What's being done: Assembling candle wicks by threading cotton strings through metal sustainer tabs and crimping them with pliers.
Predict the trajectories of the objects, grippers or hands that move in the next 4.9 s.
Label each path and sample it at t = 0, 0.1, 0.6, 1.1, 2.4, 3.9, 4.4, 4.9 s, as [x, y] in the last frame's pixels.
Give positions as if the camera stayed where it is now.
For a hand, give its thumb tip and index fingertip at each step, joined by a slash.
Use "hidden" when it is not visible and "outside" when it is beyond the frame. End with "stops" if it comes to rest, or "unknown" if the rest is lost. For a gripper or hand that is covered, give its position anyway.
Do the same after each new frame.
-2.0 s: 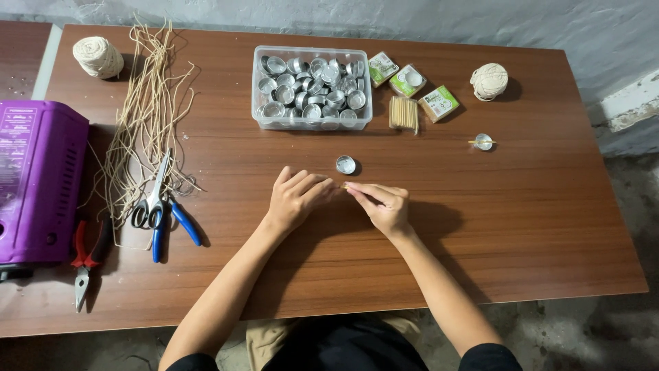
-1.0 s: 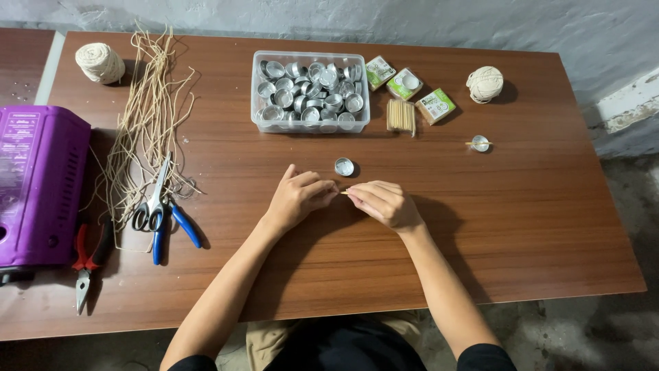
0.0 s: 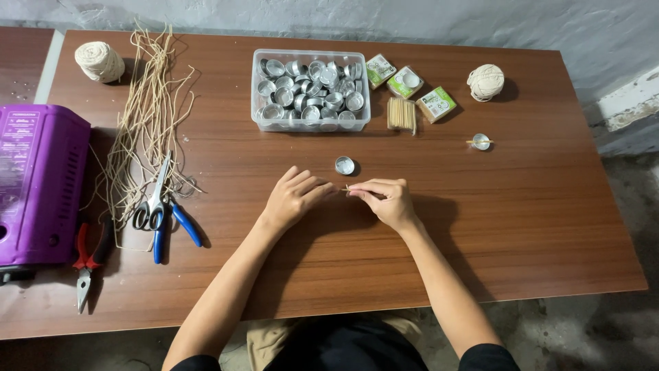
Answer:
thin wooden sticks clamping a short wick: [345, 190] [345, 190] [344, 187] [344, 186] [346, 184] [358, 187] [360, 189] [358, 195]
left hand: [334, 190]/[333, 187] [335, 190]/[333, 186] [336, 187]/[335, 184] [337, 187]/[336, 185] [336, 183]/[334, 181] [344, 186]/[344, 184] [344, 187]/[343, 186] [346, 194]/[345, 194]

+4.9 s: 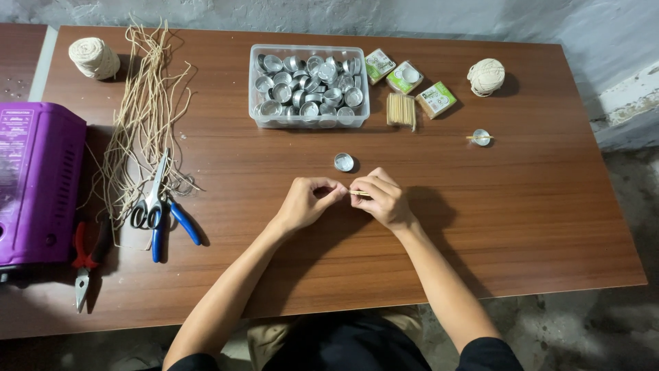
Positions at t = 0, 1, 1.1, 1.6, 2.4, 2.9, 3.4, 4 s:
left hand: [346, 191]/[345, 192] [342, 188]/[340, 185] [342, 188]/[340, 185] [345, 189]/[346, 191] [343, 197]/[343, 200] [342, 197]/[337, 206] [347, 199]/[346, 197] [348, 197]/[346, 196]

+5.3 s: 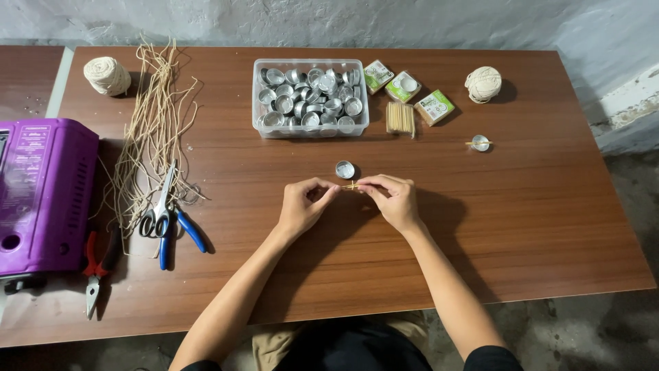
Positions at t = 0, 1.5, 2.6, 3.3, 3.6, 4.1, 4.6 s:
thin wooden sticks clamping a short wick: [351, 187] [350, 188] [346, 168] stops
left hand: [338, 190]/[337, 188] [339, 191]/[337, 192] [337, 166]/[333, 168] [338, 167]/[334, 169] [335, 167]/[333, 172] [334, 168]/[329, 171] [333, 167]/[328, 168]
right hand: [359, 185]/[357, 184] [358, 186]/[358, 186] [359, 166]/[354, 164] stops

